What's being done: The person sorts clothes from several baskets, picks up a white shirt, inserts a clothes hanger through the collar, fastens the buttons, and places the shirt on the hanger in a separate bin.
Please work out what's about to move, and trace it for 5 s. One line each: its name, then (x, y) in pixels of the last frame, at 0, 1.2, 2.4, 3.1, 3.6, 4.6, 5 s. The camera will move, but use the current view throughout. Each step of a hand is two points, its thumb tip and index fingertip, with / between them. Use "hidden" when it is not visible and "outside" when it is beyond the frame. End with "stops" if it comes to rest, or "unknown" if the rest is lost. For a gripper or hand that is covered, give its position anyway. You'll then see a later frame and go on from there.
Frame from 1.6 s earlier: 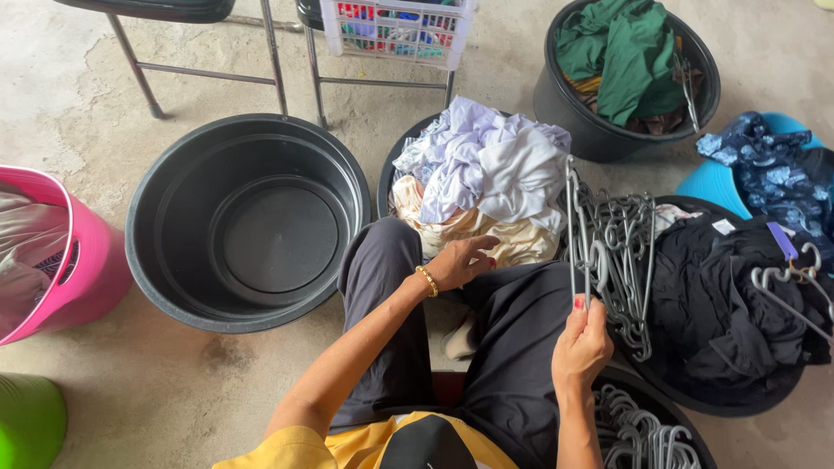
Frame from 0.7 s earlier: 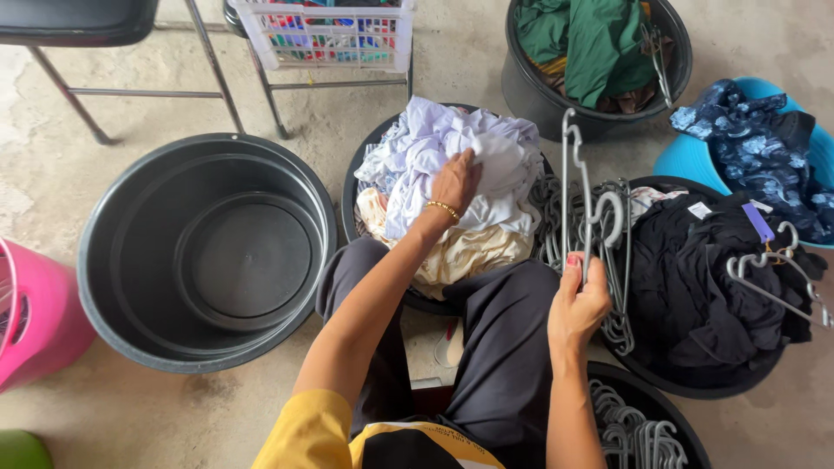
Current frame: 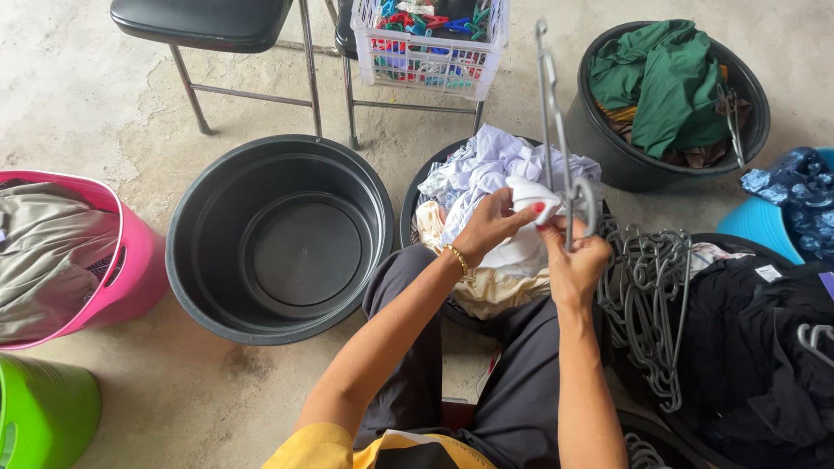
grey plastic clothes hanger: (558, 150) (536, 204) (623, 195) (659, 255) (586, 214) (621, 224) (587, 237)
white tank top: (524, 221) (509, 258) (548, 242) (522, 237) (521, 241) (516, 221) (516, 221)
left hand: (535, 210)/(532, 204) (514, 234)/(522, 235) (505, 258)/(507, 244) (419, 167)/(450, 168) (493, 180)/(495, 184) (477, 198)/(472, 175) (514, 283)/(518, 278)
right hand: (543, 223)/(548, 216) (526, 239)/(530, 233) (597, 239)/(601, 215) (612, 254)/(623, 259) (569, 233)/(568, 230) (622, 227)/(599, 223) (541, 249)/(536, 247)

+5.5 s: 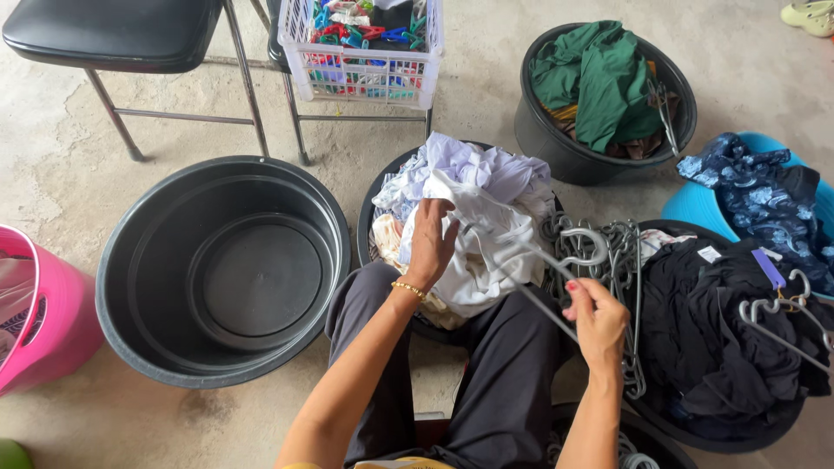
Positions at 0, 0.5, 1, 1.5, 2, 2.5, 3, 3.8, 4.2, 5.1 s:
grey plastic clothes hanger: (541, 267) (531, 222) (497, 190) (554, 170) (621, 183) (589, 235) (587, 198) (542, 228) (676, 252) (517, 210)
white tank top: (482, 248) (473, 231) (467, 232) (470, 242) (487, 255) (481, 240) (471, 237) (471, 241) (476, 239) (460, 238)
left hand: (457, 226)/(455, 209) (473, 218)/(463, 196) (460, 254)/(446, 244) (444, 222)/(433, 222) (470, 256)/(466, 248) (452, 232)/(454, 227) (492, 241)/(493, 243) (425, 195)/(422, 188) (394, 182)/(387, 166) (429, 227)/(427, 200)
right hand: (574, 280)/(568, 280) (551, 245)/(545, 253) (478, 218)/(487, 213) (552, 210)/(544, 208) (608, 235)/(603, 223) (584, 239)/(582, 238) (553, 258)/(573, 239) (529, 243)/(536, 235) (634, 244)/(647, 242) (507, 226)/(502, 222)

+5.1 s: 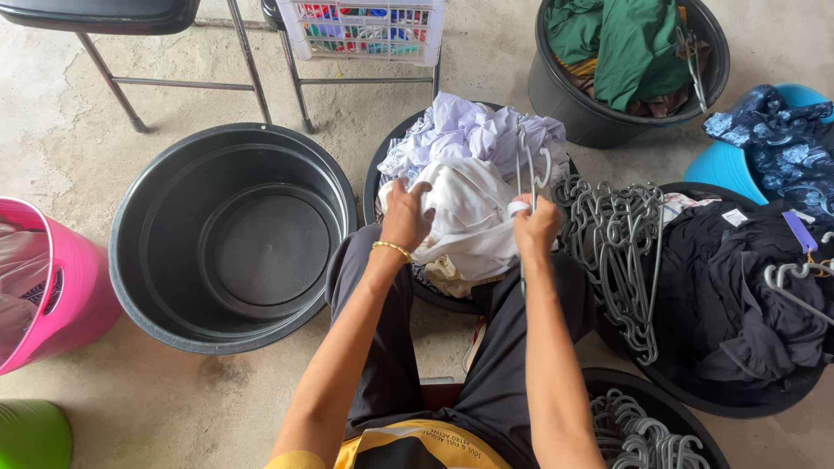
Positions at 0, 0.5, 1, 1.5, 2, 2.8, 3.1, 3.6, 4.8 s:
grey plastic clothes hanger: (528, 189) (552, 165) (502, 269) (564, 187) (549, 222) (534, 222) (591, 196) (618, 217) (542, 222)
white tank top: (467, 219) (465, 231) (480, 210) (464, 198) (461, 232) (469, 227) (472, 231) (480, 229) (485, 237)
left hand: (436, 208)/(433, 180) (512, 205)/(531, 197) (478, 157)/(492, 129) (341, 109)/(337, 61) (425, 177)/(416, 186) (427, 195)/(429, 153) (393, 159)/(403, 160) (410, 181)/(418, 147) (448, 212)/(452, 211)
right hand: (517, 206)/(512, 202) (579, 207)/(572, 202) (477, 243)/(498, 242) (553, 243)/(562, 232) (557, 218)/(556, 211) (515, 240)/(516, 242) (590, 207)/(590, 206) (613, 213)/(611, 203) (581, 215)/(577, 202)

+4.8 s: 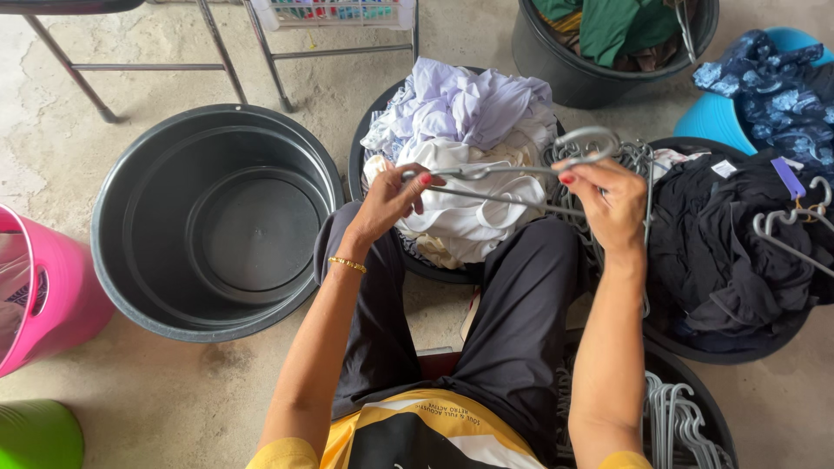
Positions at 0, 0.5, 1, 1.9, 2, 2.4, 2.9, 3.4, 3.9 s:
grey plastic clothes hanger: (528, 185) (473, 135) (455, 149) (472, 122) (472, 110) (439, 136) (411, 146) (236, 116) (220, 213)
white tank top: (472, 206) (450, 195) (454, 212) (464, 199) (458, 192) (458, 205) (439, 185) (282, 152) (247, 222)
left hand: (431, 182)/(436, 181) (374, 146)/(387, 161) (352, 153)/(364, 169) (373, 157)/(377, 144) (403, 172)/(404, 154) (389, 145)/(418, 140) (372, 141)/(394, 124) (168, 152)/(180, 120) (180, 217)/(186, 204)
right hand: (567, 174)/(562, 160) (479, 212)/(491, 211) (597, 162)/(614, 141) (602, 155)/(602, 149) (607, 146)/(607, 140) (551, 147)/(553, 137) (458, 216)/(464, 197) (338, 104)/(328, 80) (296, 196)/(288, 194)

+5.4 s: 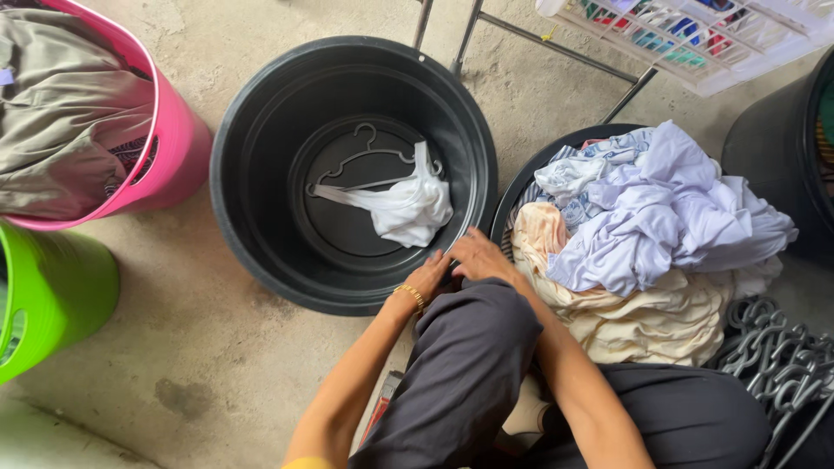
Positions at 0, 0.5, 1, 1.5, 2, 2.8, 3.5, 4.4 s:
pale lavender collared shirt: (671, 215) (671, 215) (671, 215) (671, 215) (692, 235) (681, 263) (680, 317) (632, 266)
left hand: (446, 283)/(451, 254) (501, 242)/(506, 231) (582, 302)/(613, 277) (581, 306)/(610, 290) (611, 241)/(589, 205) (592, 290)/(595, 260) (581, 292)/(577, 248) (562, 282)/(550, 237)
right hand: (453, 273)/(450, 257) (518, 247)/(518, 232) (606, 314)/(620, 294) (661, 274)/(695, 266) (638, 313)/(642, 304) (655, 335)/(673, 321) (765, 393)/(796, 383) (748, 333)/(750, 307)

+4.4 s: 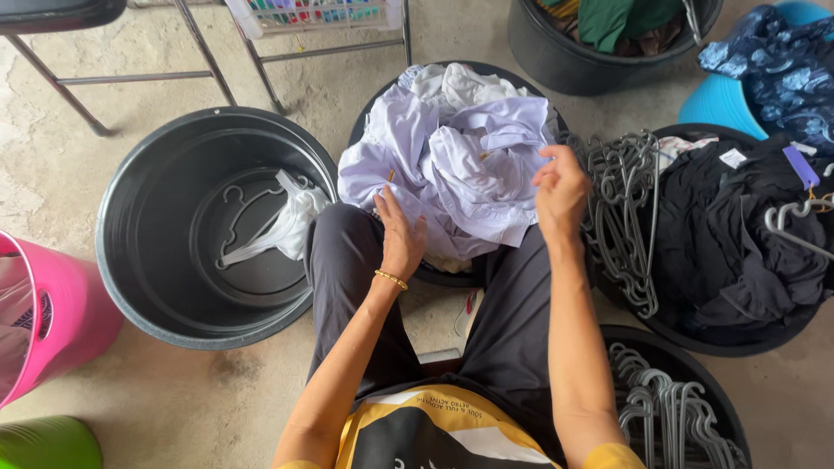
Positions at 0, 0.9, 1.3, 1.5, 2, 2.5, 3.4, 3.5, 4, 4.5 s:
pale lavender collared shirt: (450, 176) (506, 185) (483, 174) (475, 167) (568, 140) (447, 190) (495, 207) (501, 194) (459, 166) (470, 165)
left hand: (420, 219)/(387, 190) (474, 204)/(441, 128) (456, 158)/(455, 147) (424, 159)/(437, 159) (454, 166)/(447, 126) (398, 189)/(389, 174) (396, 159)/(398, 120) (381, 125)/(398, 100) (440, 202)/(404, 191) (418, 198)/(406, 187)
right hand: (550, 178)/(536, 157) (606, 144)/(594, 130) (561, 193)/(571, 100) (459, 241)/(495, 163) (541, 192)/(556, 175) (494, 187)/(520, 148) (607, 182)/(626, 148) (599, 169)/(652, 118) (501, 190)/(541, 164) (606, 136)/(596, 142)

